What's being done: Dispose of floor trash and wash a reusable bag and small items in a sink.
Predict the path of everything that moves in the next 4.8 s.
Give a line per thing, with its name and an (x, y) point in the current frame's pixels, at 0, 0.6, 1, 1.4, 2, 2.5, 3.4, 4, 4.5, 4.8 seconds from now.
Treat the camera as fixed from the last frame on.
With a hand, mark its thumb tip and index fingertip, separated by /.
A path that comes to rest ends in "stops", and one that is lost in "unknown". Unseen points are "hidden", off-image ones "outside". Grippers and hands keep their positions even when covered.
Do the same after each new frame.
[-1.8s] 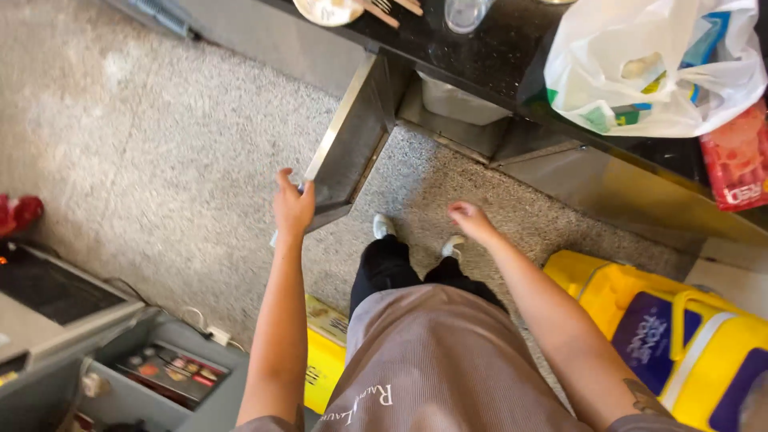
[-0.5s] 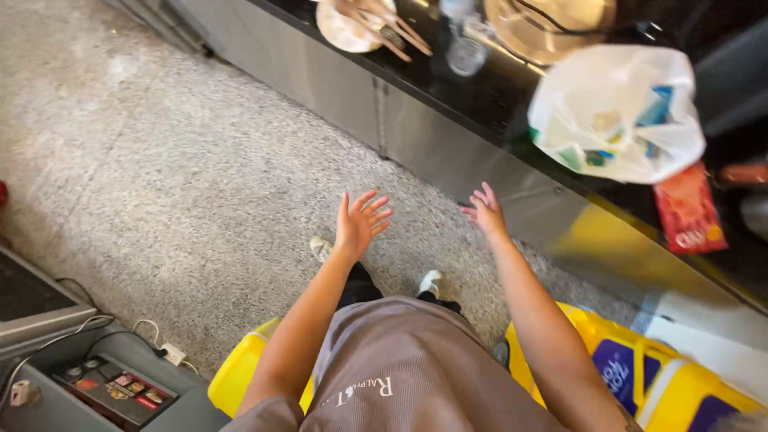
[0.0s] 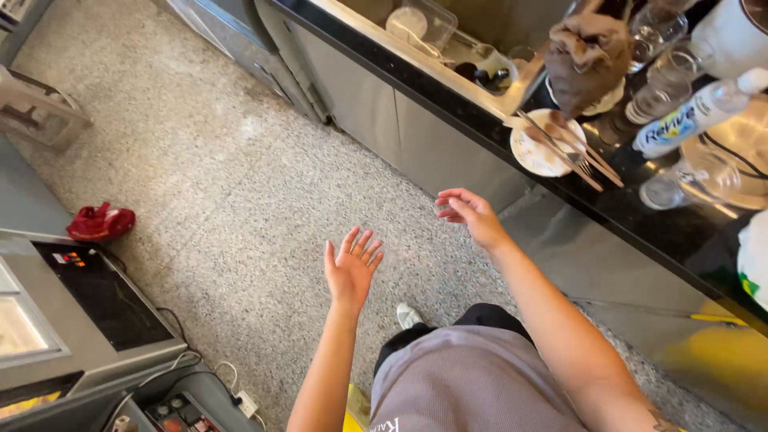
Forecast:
left hand: (328, 243)/(358, 227) (313, 27)/(342, 26) outside outside outside outside outside outside outside outside
right hand: (452, 202)/(440, 199) outside outside outside outside outside outside outside outside outside

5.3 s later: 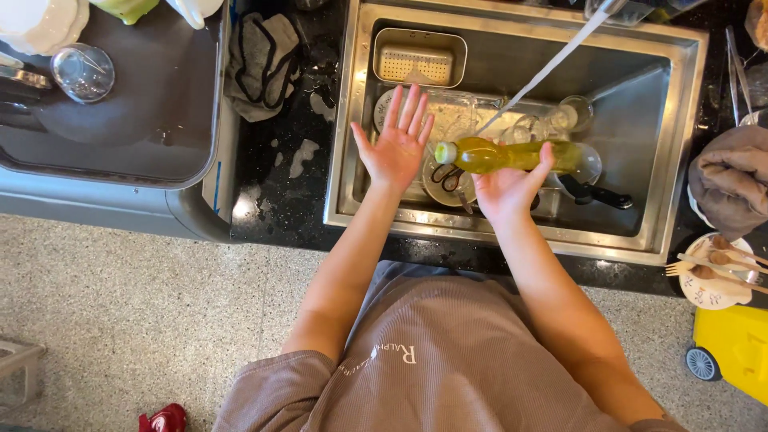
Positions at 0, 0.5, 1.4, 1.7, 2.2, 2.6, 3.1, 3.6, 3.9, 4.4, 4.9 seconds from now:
yellow dish soap bottle: (514, 156) outside outside stops
left hand: (348, 120)/(400, 86) (312, 106)/(362, 68) (394, 86)/(426, 74) (436, 99)/(469, 94) (432, 72)/(458, 70) (487, 69)/(489, 64) (486, 78)/(483, 60) (417, 42)/(424, 85) (341, 68)/(397, 61) (532, 57)/(513, 82) (405, 76)/(431, 105)
right hand: (551, 146)/(501, 134) outside (401, 129)/(422, 87) (415, 147)/(440, 97) (451, 100)/(461, 71) (504, 76)/(468, 76) (480, 76)/(466, 68) (499, 64)/(482, 89) (480, 20)/(475, 54) (533, 109)/(519, 108) (478, 47)/(464, 58)

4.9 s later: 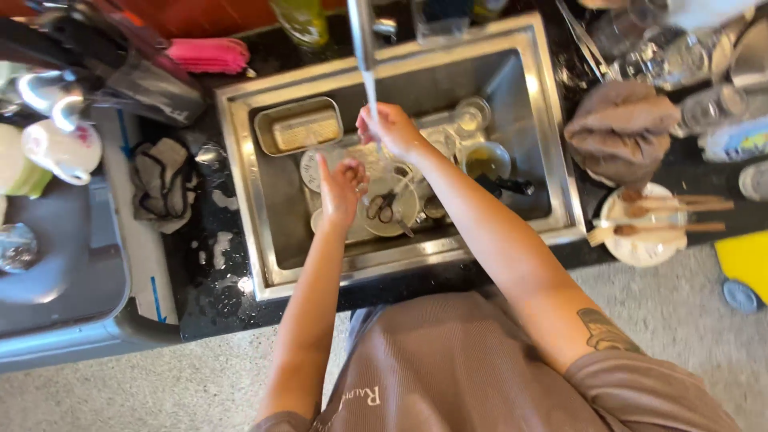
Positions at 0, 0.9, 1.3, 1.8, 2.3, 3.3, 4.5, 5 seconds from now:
brown cloth bag: (620, 130) (620, 130) (620, 130) (620, 130) (713, 137) (492, 159) outside outside
left hand: (316, 156)/(351, 168) (362, 194)/(350, 174) (419, 156)/(422, 149) (573, 172)/(563, 142) (646, 166)/(629, 118) (482, 106)/(497, 103) outside outside
right hand: (369, 108)/(363, 119) (387, 174)/(388, 134) (487, 160)/(485, 144) (651, 164)/(696, 108) (750, 116)/(761, 106) (517, 177)/(523, 139) outside outside

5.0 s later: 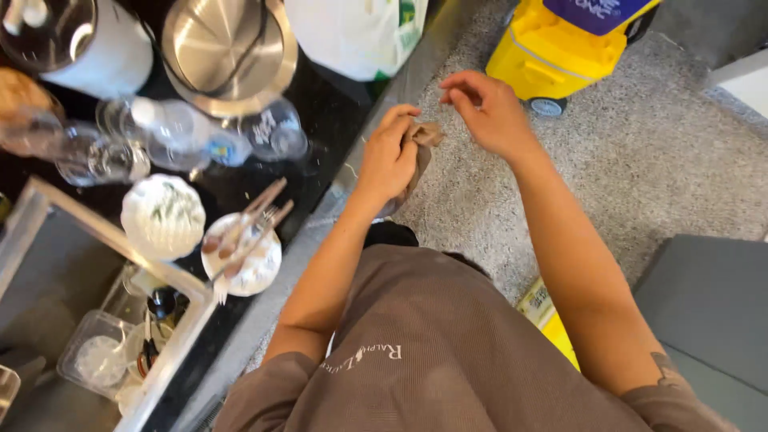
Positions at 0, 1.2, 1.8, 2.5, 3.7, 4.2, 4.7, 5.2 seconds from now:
brown cloth bag: (414, 154) (458, 59) (453, 49) (454, 47) (461, 60) (448, 60) (453, 69) (462, 63)
white plastic shopping bag: (360, 34) outside outside outside outside outside outside outside
left hand: (409, 142)/(413, 136) (428, 6)/outside outside (426, 20)/(443, 11) (419, 10)/outside outside (430, 9)/(438, 4) (430, 16)/(441, 9)
right hand: (452, 92)/(445, 85) outside outside outside outside outside outside outside

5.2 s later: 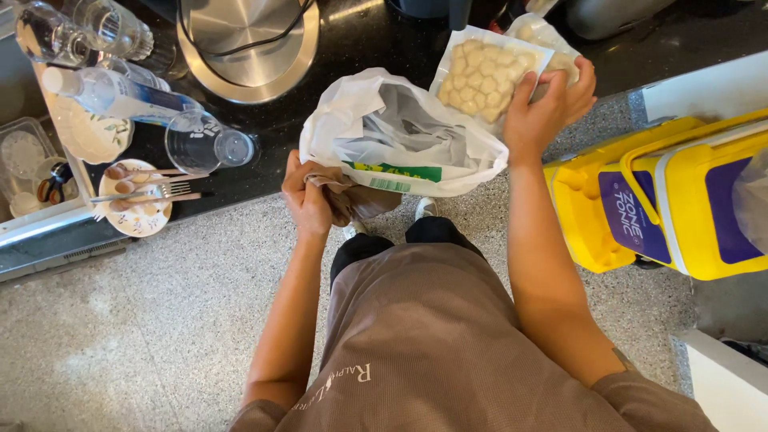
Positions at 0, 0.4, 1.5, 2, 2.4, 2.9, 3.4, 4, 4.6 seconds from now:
brown cloth bag: (352, 199) (354, 206) (396, 225) (432, 130) (365, 108) (370, 120) (366, 137) (369, 155) (352, 147)
white plastic shopping bag: (402, 134) (386, 156) (297, 150) (275, 152) (288, 141) (302, 160) (264, 172) (333, 156) (325, 165)
sealed pack of small white eggs: (544, 46) (527, 77) (490, 112) stops
sealed pack of small white eggs: (486, 78) (399, 117) stops
left hand: (317, 177)/(334, 174) (327, 178)/(344, 175) (283, 132)/(280, 105) (304, 147)/(284, 121) (305, 138)/(284, 110) (301, 123)/(295, 132) (328, 157)/(321, 116) (337, 165)/(324, 109) (328, 137)/(300, 120)
right hand: (531, 76)/(540, 81) (497, 83)/(514, 92) (427, 208)/(428, 167) (487, 112)/(506, 60) (373, 84)/(378, 74) (357, 109)/(359, 107) (325, 165)/(325, 156) (393, 156)/(404, 136) (381, 159)/(363, 126)

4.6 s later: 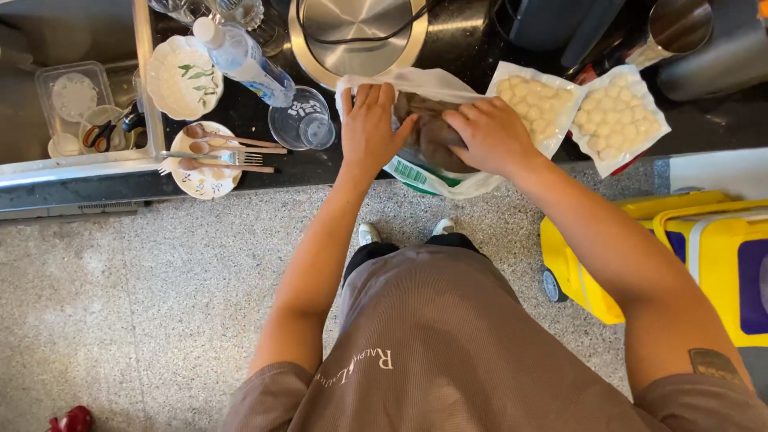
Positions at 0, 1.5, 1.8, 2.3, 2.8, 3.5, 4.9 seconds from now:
brown cloth bag: (432, 132) (445, 120) (443, 108) (434, 111) (442, 127) (442, 111) (450, 107)
white plastic shopping bag: (426, 130) (371, 140) stops
left hand: (413, 117)/(391, 94) (421, 146)/(411, 111) (427, 142)/(409, 115) (411, 146)/(402, 110) (407, 100)/(404, 95) (423, 155)/(415, 131) (415, 105)/(413, 102)
right hand: (455, 151)/(448, 115) (485, 163)/(464, 122) (469, 118)/(482, 108) (470, 141)/(461, 111) (458, 115)/(475, 79) (450, 135)/(460, 110) (468, 118)/(488, 105)

